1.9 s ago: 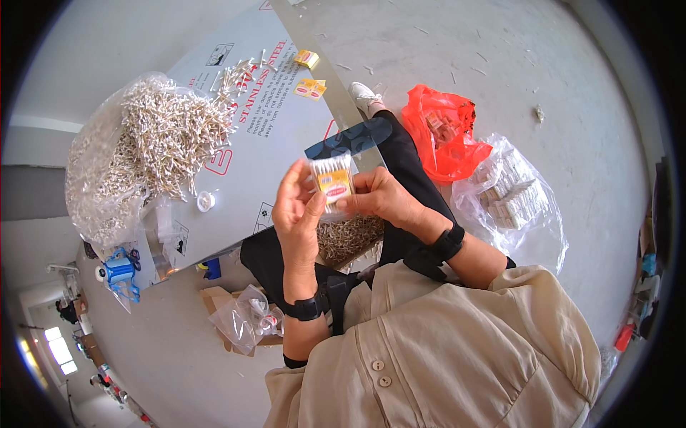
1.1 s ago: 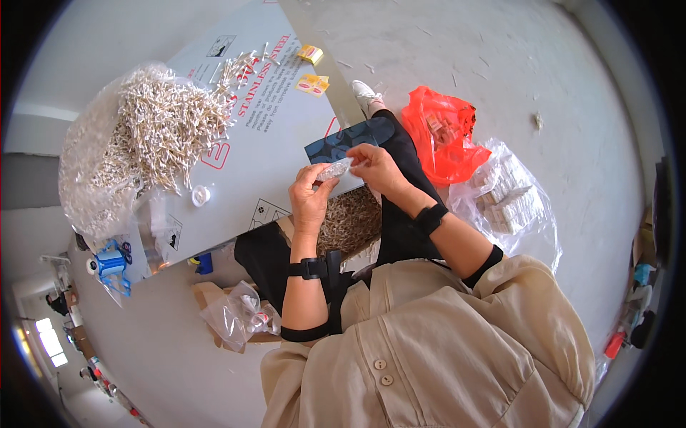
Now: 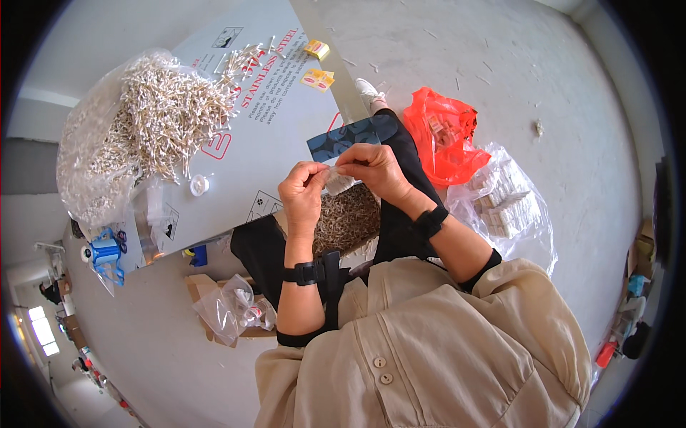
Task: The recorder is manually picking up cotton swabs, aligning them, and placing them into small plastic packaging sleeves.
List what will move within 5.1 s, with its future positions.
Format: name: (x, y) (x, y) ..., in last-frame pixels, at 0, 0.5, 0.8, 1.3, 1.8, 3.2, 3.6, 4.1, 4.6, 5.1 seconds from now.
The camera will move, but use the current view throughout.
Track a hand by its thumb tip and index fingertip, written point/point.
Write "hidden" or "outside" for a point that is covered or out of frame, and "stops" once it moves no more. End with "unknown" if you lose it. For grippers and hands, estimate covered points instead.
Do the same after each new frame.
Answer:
left hand: (328, 171)/(325, 169) (331, 163)/(329, 162) (327, 167)/(325, 159) (329, 172)/(320, 155) (330, 170)/(324, 154) (327, 166)/(328, 159) stops
right hand: (340, 168)/(339, 166) (335, 165)/(336, 160) (337, 163)/(335, 159) (341, 160)/(334, 150) (343, 165)/(334, 156) (342, 163)/(339, 158) (340, 166)/(333, 162) stops

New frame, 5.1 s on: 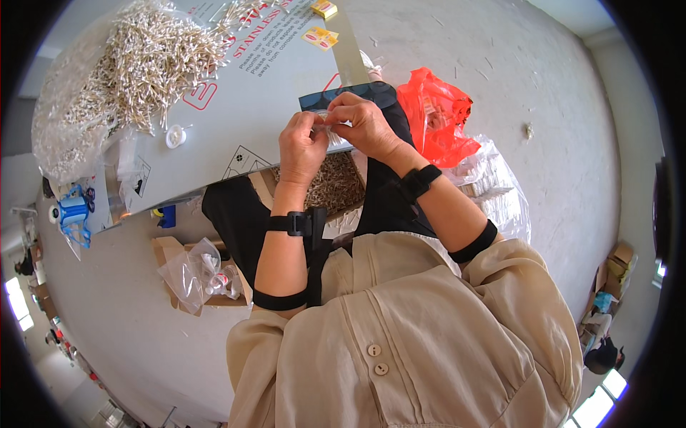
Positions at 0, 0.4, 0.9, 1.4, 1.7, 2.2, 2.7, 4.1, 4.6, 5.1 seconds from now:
clear pack of cotton swabs with yellow label: (332, 134) (334, 135) (331, 133) (330, 129) (326, 129) (325, 130) (322, 135) (324, 148) (327, 151) (319, 123)
left hand: (319, 127)/(319, 119) (320, 129)/(320, 123) (320, 130)/(320, 124) (323, 134)/(320, 132) (319, 135)/(316, 135) (317, 137)/(312, 139) (313, 134)/(311, 131) (285, 136)/(284, 137) (305, 153)/(298, 154) (311, 141)/(306, 141)
right hand: (333, 129)/(327, 124) (332, 131)/(325, 123) (337, 128)/(337, 123) (339, 132)/(345, 127) (339, 134)/(344, 128) (336, 137)/(346, 128) (331, 131)/(335, 129) (363, 120)/(368, 117) (355, 144)/(357, 138) (338, 140)/(340, 138)

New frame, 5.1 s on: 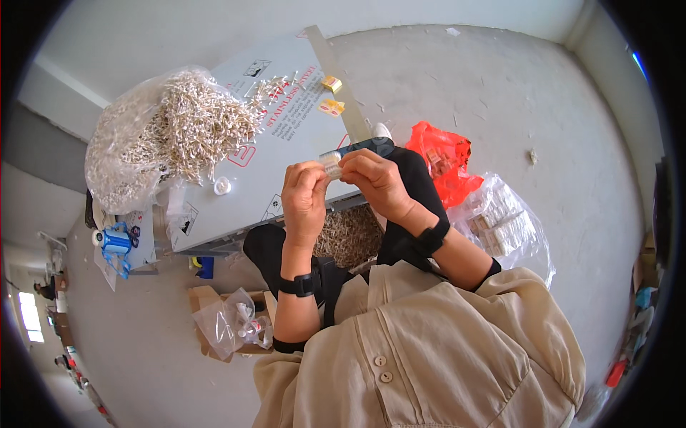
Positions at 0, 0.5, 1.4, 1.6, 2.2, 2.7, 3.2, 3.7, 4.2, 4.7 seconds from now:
clear pack of cotton swabs with yellow label: (331, 165) (338, 174) (326, 177) (328, 180) (332, 175) (336, 181) (332, 182) (331, 179) (344, 186) (342, 173)
left hand: (328, 178)/(323, 177) (339, 198)/(331, 169) (337, 181)/(321, 163) (344, 181)/(331, 166) (337, 177)/(333, 169) (326, 177)/(333, 174) (329, 180)/(332, 174) (327, 188)/(330, 169) (333, 201)/(329, 169) (338, 177)/(336, 169)
right hand: (346, 176)/(347, 174) (353, 186)/(353, 184) (335, 186)/(337, 175) (335, 187)/(334, 173) (338, 184)/(335, 172) (342, 174)/(333, 175) (338, 177)/(333, 178) (338, 183)/(334, 176) (345, 177)/(349, 176) (353, 164)/(347, 164)

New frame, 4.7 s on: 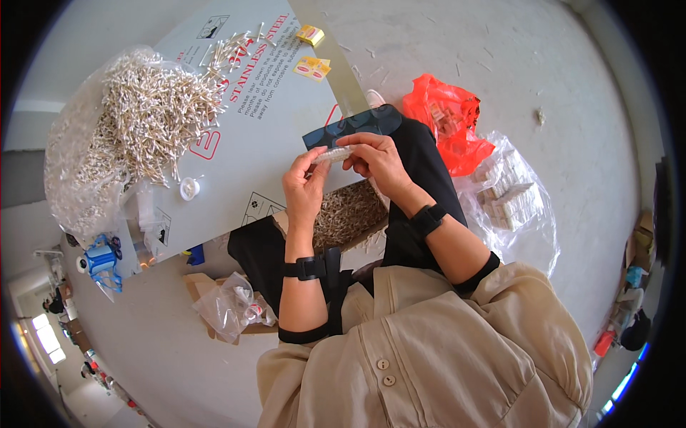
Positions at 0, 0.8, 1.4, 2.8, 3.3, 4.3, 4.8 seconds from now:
empty clear plastic sleeve: hidden hidden hidden hidden hidden (154, 210) (303, 221)
left hand: (329, 162)/(326, 150) (333, 142)/(332, 141) (328, 149)/(323, 139) (296, 167)/(293, 161) (179, 208)/(178, 209) (171, 218)/(164, 225) (305, 233)/(294, 231)
right hand: (347, 145)/(339, 143) (338, 142)/(338, 139) (346, 145)/(340, 135) (497, 96)/(501, 88) (353, 147)/(353, 145) (324, 168)/(325, 168) (314, 220)/(283, 191)

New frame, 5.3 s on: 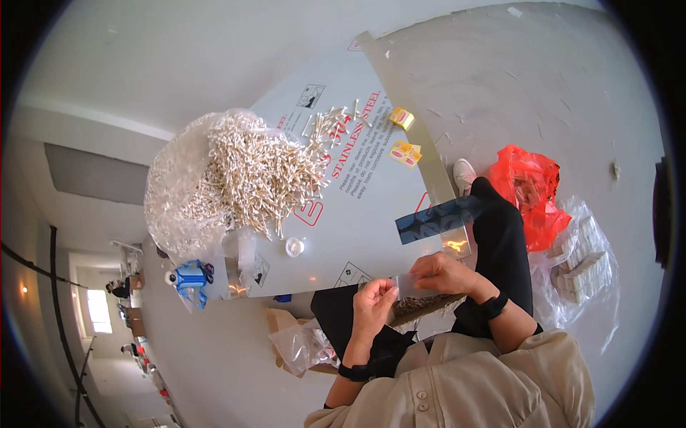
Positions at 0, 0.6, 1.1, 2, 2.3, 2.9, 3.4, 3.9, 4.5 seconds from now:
empty clear plastic sleeve: (407, 285) (410, 267) (438, 257) (477, 184) (483, 184) (486, 194) (480, 202) (472, 204) (466, 206)
left hand: (395, 288)/(395, 290) (405, 270)/(401, 278) (437, 262)/(428, 266) (456, 180)/(460, 177) (470, 175)/(475, 173) (467, 191)/(470, 187) (460, 198)/(467, 194) (460, 195)/(464, 194) (446, 200)/(445, 198)
right hand: (417, 289)/(418, 280) (409, 271)/(413, 270) (436, 257)/(436, 259) (478, 197)/(473, 196) (485, 191)/(481, 194) (477, 204)/(476, 211) (472, 213)/(470, 218) (469, 214)/(467, 217) (454, 226)/(457, 230)

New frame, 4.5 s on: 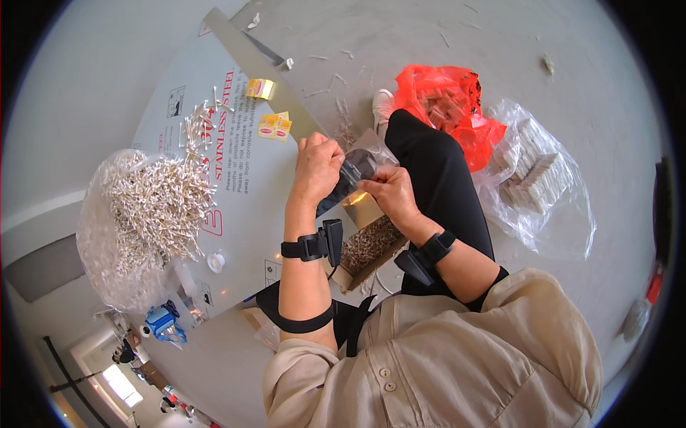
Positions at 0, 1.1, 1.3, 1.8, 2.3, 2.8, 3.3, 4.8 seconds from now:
handful of cotton swabs: hidden hidden hidden (187, 195) (213, 200) (219, 209) stops
left hand: (340, 159)/(339, 157) (330, 168)/(327, 163) (289, 187)/(281, 184) (215, 177)/(204, 196) (240, 204)/(233, 202) (235, 224)/(223, 209) (253, 242)/(229, 230) (269, 252)/(270, 252)
right hand: (360, 183)/(366, 186) (360, 186)/(358, 180) (338, 201)/(331, 194) (330, 201)/(327, 199) (329, 201)/(326, 198) (328, 202)/(325, 200) (264, 210)/(250, 178) (303, 201)/(288, 186)

